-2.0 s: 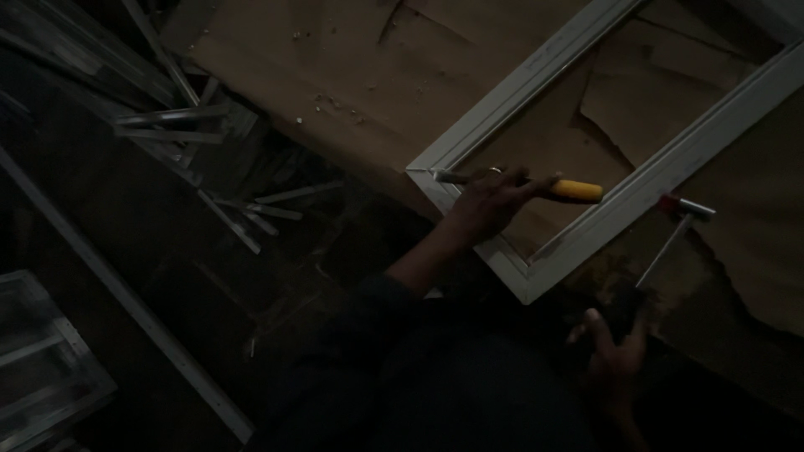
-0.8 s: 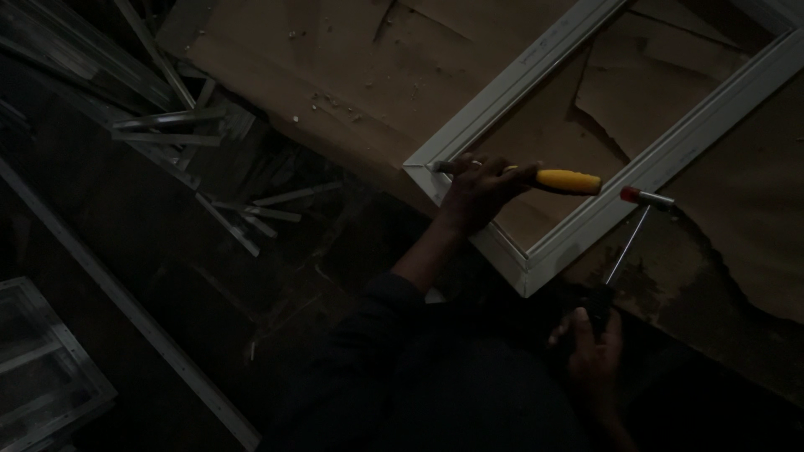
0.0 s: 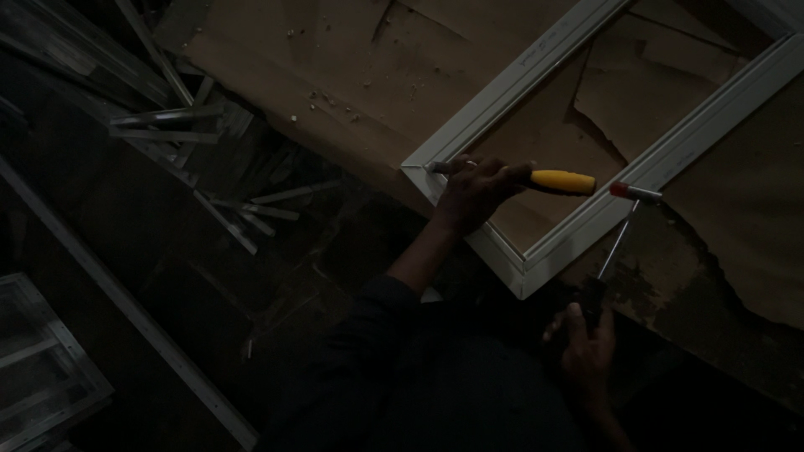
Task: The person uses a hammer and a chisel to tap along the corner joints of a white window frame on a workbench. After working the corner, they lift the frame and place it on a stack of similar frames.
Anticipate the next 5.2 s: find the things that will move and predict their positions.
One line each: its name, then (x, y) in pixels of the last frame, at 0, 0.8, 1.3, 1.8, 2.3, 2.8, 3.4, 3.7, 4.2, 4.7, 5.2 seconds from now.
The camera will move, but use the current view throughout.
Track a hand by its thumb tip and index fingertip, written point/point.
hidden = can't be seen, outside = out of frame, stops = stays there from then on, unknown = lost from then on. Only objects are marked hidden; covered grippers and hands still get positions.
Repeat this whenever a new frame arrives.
yellow-handled chisel: (513, 176) (515, 176) (514, 175) (512, 175) (506, 173) (505, 173) (501, 168) (506, 168) (504, 165) (502, 166) (497, 165)
small red-tipped hammer: (607, 264) (613, 261) (619, 259) (607, 260) (591, 263) (614, 272) (616, 264) (613, 262) (602, 263) (611, 246) (623, 242)
left hand: (520, 187)/(531, 160) (521, 188)/(531, 160) (520, 186)/(531, 160) (519, 185)/(528, 160) (518, 185)/(525, 161) (514, 184)/(522, 161) (511, 176)/(520, 153) (514, 181)/(525, 153) (513, 179)/(523, 148) (514, 174)/(510, 157) (510, 176)/(506, 153)
right hand: (571, 304)/(570, 298) (578, 300)/(572, 305) (576, 303)/(574, 296) (574, 303)/(573, 303) (569, 302)/(564, 302) (571, 299)/(559, 309) (582, 295)/(596, 287) (583, 296)/(582, 287) (570, 306)/(572, 293) (587, 293)/(577, 300) (590, 287)/(571, 305)

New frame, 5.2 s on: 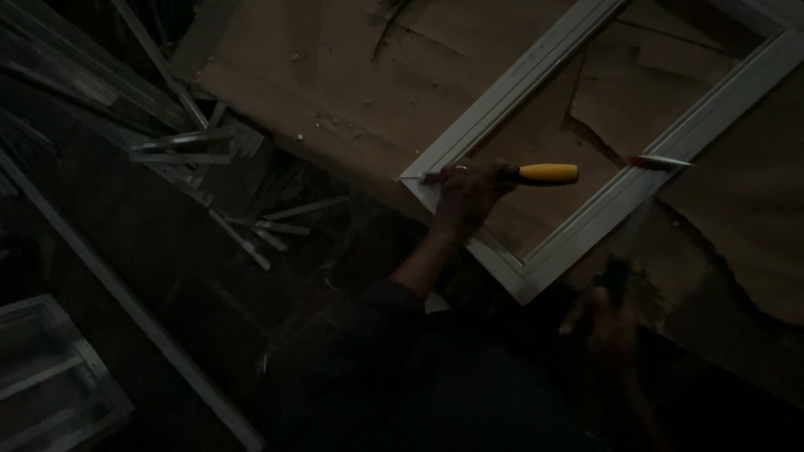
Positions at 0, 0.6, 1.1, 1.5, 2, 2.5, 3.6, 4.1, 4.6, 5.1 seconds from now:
small red-tipped hammer: (624, 245) (606, 246) (624, 240) (628, 248) (588, 245) (610, 253) (592, 244) (630, 254) (626, 247) (609, 246)
left hand: (512, 186)/(506, 164) (511, 187)/(507, 167) (503, 189)/(497, 165) (492, 187)/(494, 163) (505, 184)/(497, 162) (510, 192)/(508, 171) (507, 183)/(508, 162) (505, 181)/(505, 162) stops
right hand: (595, 289)/(577, 308) (586, 291)/(582, 292) (584, 283)/(567, 295) (586, 281)/(576, 291) (570, 287)/(568, 284) (575, 293)/(571, 291) (568, 289)/(574, 285) (585, 284)/(589, 278) (586, 282)/(572, 286) (559, 284)/(552, 287)

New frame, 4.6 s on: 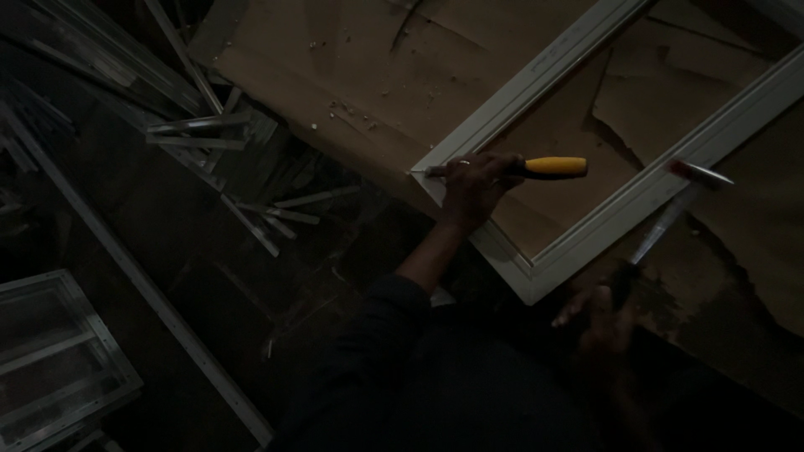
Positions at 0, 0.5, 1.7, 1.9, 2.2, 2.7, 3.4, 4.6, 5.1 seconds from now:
small red-tipped hammer: (642, 251) (624, 249) (605, 239) (604, 234) (631, 248) (635, 244) (618, 243) (582, 247) (603, 247)
right hand: (598, 285)/(584, 288) (569, 285)/(563, 288) (576, 277)/(564, 290) (580, 279)/(573, 284) (606, 293)/(591, 296) (594, 284)/(574, 299) (592, 288)/(581, 302) (569, 291)/(560, 299) (577, 295)/(566, 299)

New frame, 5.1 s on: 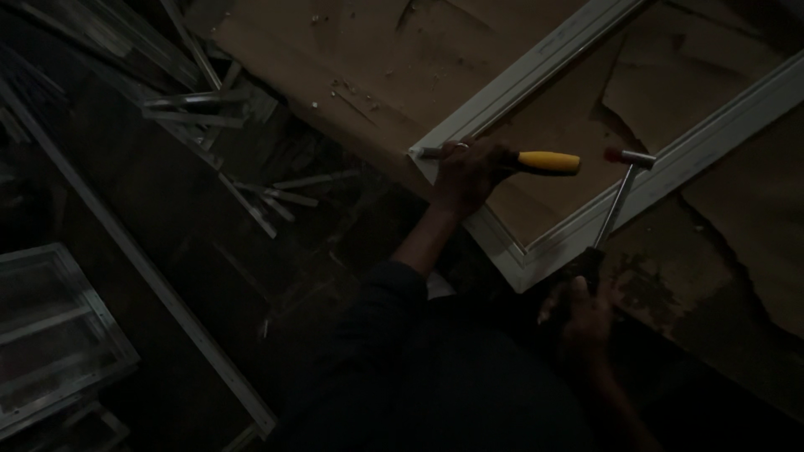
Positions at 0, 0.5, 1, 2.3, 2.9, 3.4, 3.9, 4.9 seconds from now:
yellow-handled chisel: (500, 158) (499, 157) (496, 154) (493, 156) (490, 154) (489, 150) (480, 140) (425, 175)
small red-tipped hammer: (602, 235) (594, 231) (594, 233) (601, 239) (610, 239) (628, 254) (584, 231) (701, 201)
small white window frame: (644, 107) (644, 107) (644, 107) (644, 107) (644, 107) (644, 107) (644, 107) (619, 123)
left hand: (515, 167)/(510, 150) (516, 168)/(508, 147) (512, 162)/(506, 148) (511, 164)/(501, 145) (506, 160)/(494, 141) (505, 158)/(496, 142) (493, 142)/(483, 127) (422, 200)/(432, 184)
right hand: (573, 282)/(562, 286) (576, 288)/(562, 291) (575, 280)/(579, 266) (570, 291)/(554, 289) (576, 285)/(552, 297) (582, 282)/(557, 291) (567, 271)/(557, 273) (578, 306)/(604, 301)

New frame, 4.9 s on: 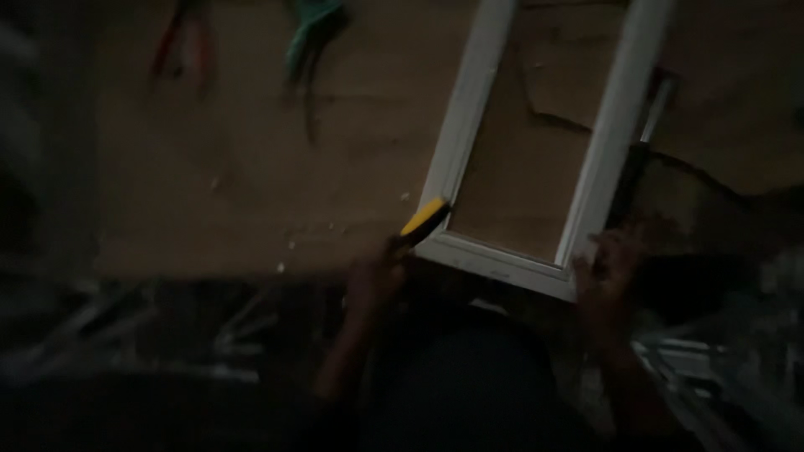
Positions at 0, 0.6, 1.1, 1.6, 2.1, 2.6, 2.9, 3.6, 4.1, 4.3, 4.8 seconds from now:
yellow-handled chisel: (400, 244) (343, 207) (338, 198) (338, 198) (338, 198) (338, 198) hidden hidden hidden hidden hidden
small white window frame: (549, 119) (542, 115) (564, 114) (617, 97) outside (313, 307) (258, 428) outside outside outside outside
left hand: (405, 263)/(401, 243) (359, 211)/(356, 197) (421, 245)/(430, 211) (491, 237)/(507, 203) (335, 207)/(321, 221) outside outside outside outside outside outside
right hand: (581, 258)/(594, 242) (568, 287)/(567, 288) (618, 284)/(608, 281) (689, 265)/(701, 244) (615, 271)/(594, 238) (458, 268)/(438, 255) (384, 350)/(370, 334) outside outside outside outside

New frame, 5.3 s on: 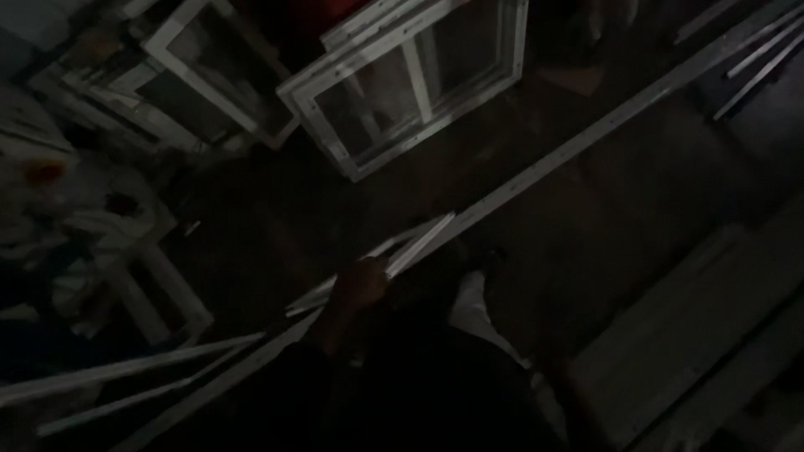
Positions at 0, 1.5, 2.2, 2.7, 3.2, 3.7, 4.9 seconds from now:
small white window frame: (373, 270) (439, 33) (386, 27) (386, 27) (419, 116) (431, 145) (431, 145)
large glazed white window sash: (412, 78) (412, 78) (422, 69) (419, 71) (469, 123) (477, 120) (477, 120)
left hand: (387, 273)/(384, 266) (480, 10)/(468, 4) (387, 23)/outside (395, 13)/(392, 9) (444, 111)/(439, 101) (449, 107)/(437, 101) (423, 34)/(415, 15)
right hand: (533, 345)/(534, 340) (586, 142)/(578, 156) (621, 179)/(617, 188) (619, 166)/(616, 176) (595, 163)/(593, 168) (581, 173)/(578, 180) (570, 178)/(566, 187)

